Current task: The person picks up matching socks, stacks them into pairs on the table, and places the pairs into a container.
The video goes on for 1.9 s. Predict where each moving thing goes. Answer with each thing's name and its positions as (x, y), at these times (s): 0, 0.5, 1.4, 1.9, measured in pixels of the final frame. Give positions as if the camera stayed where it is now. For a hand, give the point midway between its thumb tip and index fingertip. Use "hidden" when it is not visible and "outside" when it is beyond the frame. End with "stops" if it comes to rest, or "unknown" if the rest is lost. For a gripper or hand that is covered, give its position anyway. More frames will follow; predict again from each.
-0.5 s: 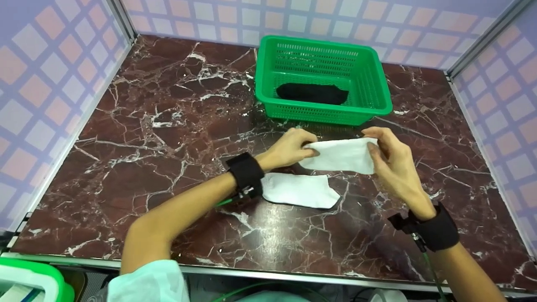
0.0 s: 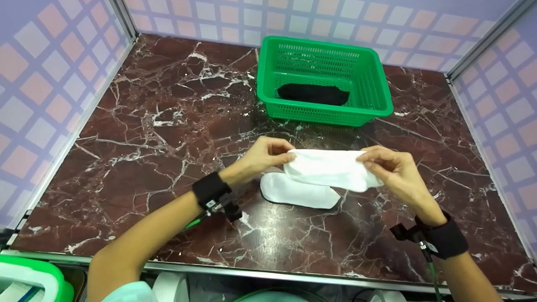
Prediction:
white ankle sock: (332, 169) (307, 185) (299, 191) (296, 194)
left hand: (294, 154) (272, 167) (266, 172) (267, 184)
right hand: (360, 161) (337, 179) (328, 176) (321, 183)

